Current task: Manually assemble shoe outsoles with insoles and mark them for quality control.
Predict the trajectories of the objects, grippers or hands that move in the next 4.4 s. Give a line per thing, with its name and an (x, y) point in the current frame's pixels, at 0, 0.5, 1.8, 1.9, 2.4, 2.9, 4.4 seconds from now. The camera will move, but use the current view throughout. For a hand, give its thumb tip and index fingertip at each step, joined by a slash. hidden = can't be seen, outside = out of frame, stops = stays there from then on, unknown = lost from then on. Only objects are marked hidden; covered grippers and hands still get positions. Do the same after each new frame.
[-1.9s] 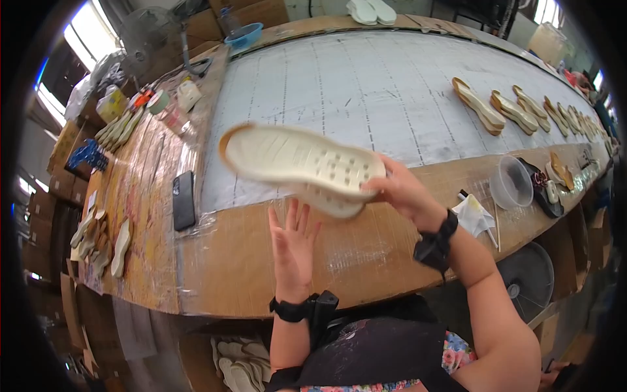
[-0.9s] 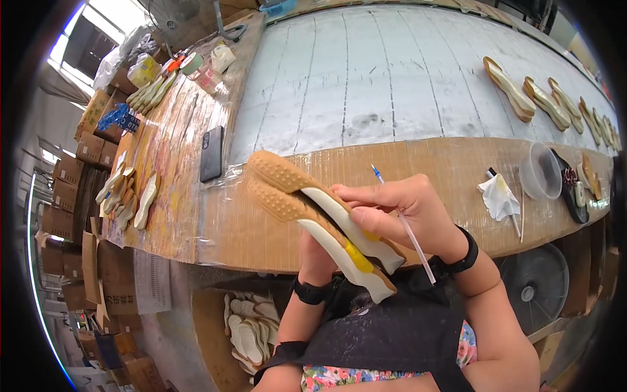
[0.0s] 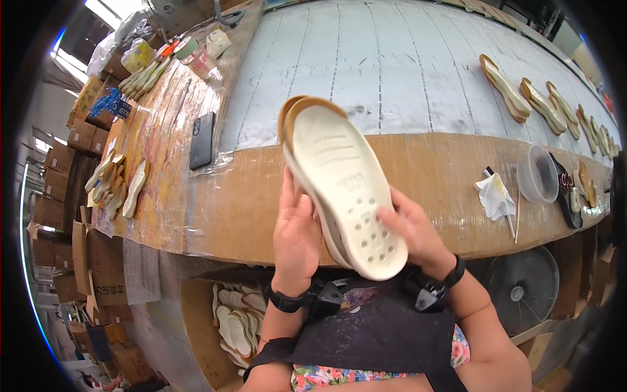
pair of white and tan shoe soles: (341, 186) (311, 189) (319, 151) (319, 151) (319, 151) (319, 151) (273, 214)
pair of white and tan shoe soles: (505, 88) (505, 88) (336, 75) (270, 145) (264, 225) (329, 250) (232, 298)
thin pen with blue tip: hidden hidden hidden hidden (354, 247) (424, 260) hidden
left hand: (300, 194)/(294, 167) (289, 210)/(292, 189) (282, 201)/(275, 172) (263, 204)/(270, 170) (251, 212)/(273, 186) (304, 257)/(328, 224) (263, 255)/(274, 233)
right hand: (376, 214)/(366, 186) (337, 182)/(333, 184) (410, 103)/(383, 96) (369, 135)/(353, 110) (308, 267)/(329, 169) (376, 260)/(361, 200) (303, 235)/(294, 192)

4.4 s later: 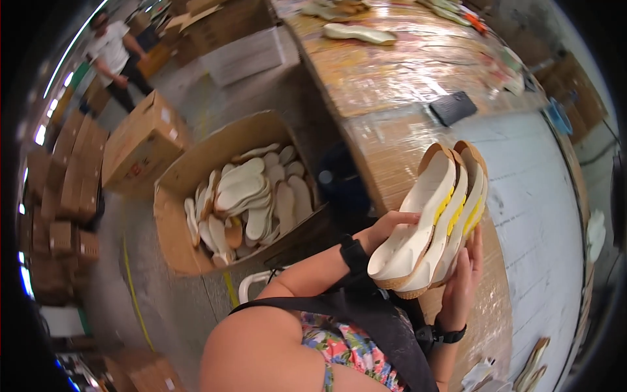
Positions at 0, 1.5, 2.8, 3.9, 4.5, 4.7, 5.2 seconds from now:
pair of white and tan shoe soles: (532, 365) (537, 355) (529, 253) (482, 279) (481, 281) (499, 314) (491, 323)
thin pen with blue tip: hidden hidden hidden (474, 361) (493, 340) (492, 355) (482, 359)
left hand: (420, 215)/(437, 216) (424, 226)/(431, 210) (500, 243)/(499, 231) (477, 247)/(483, 248) (467, 256)/(476, 255) (463, 278)/(471, 282) (456, 291)/(465, 292)
right hand: (462, 248)/(477, 224) (533, 355)/(522, 359) (522, 287)/(525, 277) (480, 338)/(488, 342) (503, 320)/(504, 314) (503, 329)/(508, 309) (496, 335)/(502, 317)

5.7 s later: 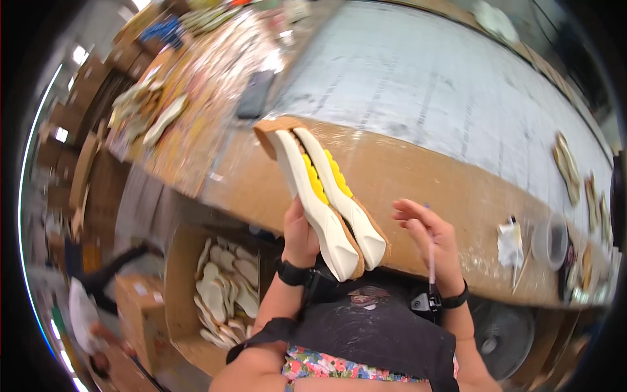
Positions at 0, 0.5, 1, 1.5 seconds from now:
pair of white and tan shoe soles: (321, 196) (209, 255) hidden hidden
thin pen with blue tip: (431, 250) (448, 212) (457, 186) (463, 168)
left hand: (304, 189)/(324, 175) (196, 257)/(204, 249) (283, 167)/(291, 175) (372, 147)/(372, 149)
right hand: (409, 223)/(401, 204) (420, 180)/(411, 172) (460, 136)/(454, 134) (461, 151)/(456, 147)

